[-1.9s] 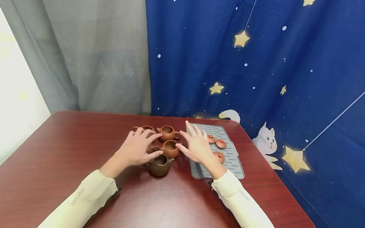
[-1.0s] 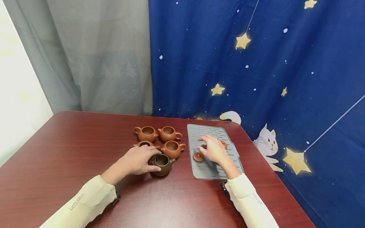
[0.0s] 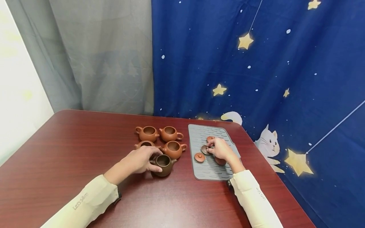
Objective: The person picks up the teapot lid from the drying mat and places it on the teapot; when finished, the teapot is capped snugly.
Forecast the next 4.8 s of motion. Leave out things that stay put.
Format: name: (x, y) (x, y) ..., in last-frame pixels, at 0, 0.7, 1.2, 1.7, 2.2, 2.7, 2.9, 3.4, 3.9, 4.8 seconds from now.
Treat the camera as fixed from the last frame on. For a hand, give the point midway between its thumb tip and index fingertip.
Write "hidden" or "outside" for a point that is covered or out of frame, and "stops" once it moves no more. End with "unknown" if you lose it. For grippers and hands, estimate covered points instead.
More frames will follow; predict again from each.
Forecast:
dark brown teapot lid: (205, 150) (206, 149) (204, 147) (199, 147) (192, 148) (182, 149) (179, 150) (171, 157) (166, 159) (162, 160)
right hand: (204, 149) (204, 149) (203, 146) (197, 146) (190, 146) (181, 147) (178, 148) (171, 155) (164, 157) (161, 159)

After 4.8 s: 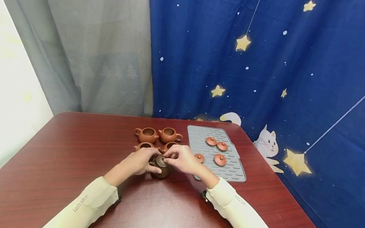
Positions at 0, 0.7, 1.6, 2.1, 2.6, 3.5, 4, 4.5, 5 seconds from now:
left hand: (158, 166) (158, 164) (157, 165) (158, 163) (147, 150) (139, 147) stops
right hand: (160, 160) (159, 160) (168, 159) (172, 157) (176, 155) (188, 154) (192, 154) (195, 156) (195, 158)

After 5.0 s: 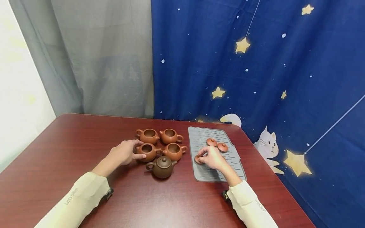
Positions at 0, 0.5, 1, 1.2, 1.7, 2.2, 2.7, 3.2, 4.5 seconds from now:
red clay teapot lid: (200, 159) (200, 159) (194, 156) (191, 153) (183, 150) (177, 146) (169, 146) (163, 145) (151, 145)
right hand: (195, 158) (196, 160) (191, 155) (187, 153) (180, 149) (174, 146) (166, 146) (160, 145) (148, 145)

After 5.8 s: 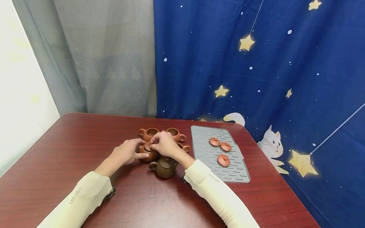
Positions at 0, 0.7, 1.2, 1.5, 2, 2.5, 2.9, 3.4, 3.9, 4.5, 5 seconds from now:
left hand: (143, 149) (143, 149) (143, 149) (143, 150) (152, 149) (161, 147) (166, 148) stops
right hand: (146, 146) (147, 146) (158, 144) (168, 144) (183, 147) (198, 151) (210, 155) (219, 157) (220, 158) (221, 159) (218, 158)

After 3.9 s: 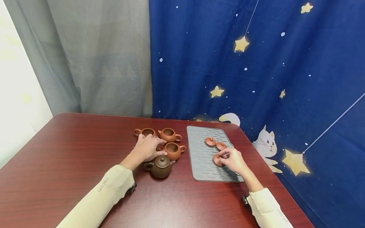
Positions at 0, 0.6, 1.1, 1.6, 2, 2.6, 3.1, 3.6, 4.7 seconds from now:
red clay teapot lid: (218, 160) (218, 160) (215, 159) (209, 157) (203, 155) (195, 151) (187, 150) (180, 149) (172, 147)
right hand: (216, 158) (217, 159) (213, 157) (208, 155) (201, 153) (194, 150) (186, 148) (179, 147) (169, 145)

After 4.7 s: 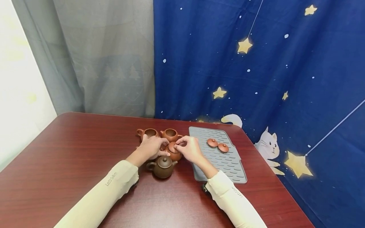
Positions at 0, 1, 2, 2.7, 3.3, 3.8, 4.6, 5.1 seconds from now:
red clay teapot lid: (212, 143) (212, 143) (212, 143) (212, 143) (211, 143) (211, 143) (205, 142) (199, 139)
left hand: (165, 150) (165, 150) (166, 146) (165, 133) stops
right hand: (171, 146) (172, 146) (196, 138) (207, 138) (209, 141) (209, 142) (202, 140) (196, 137)

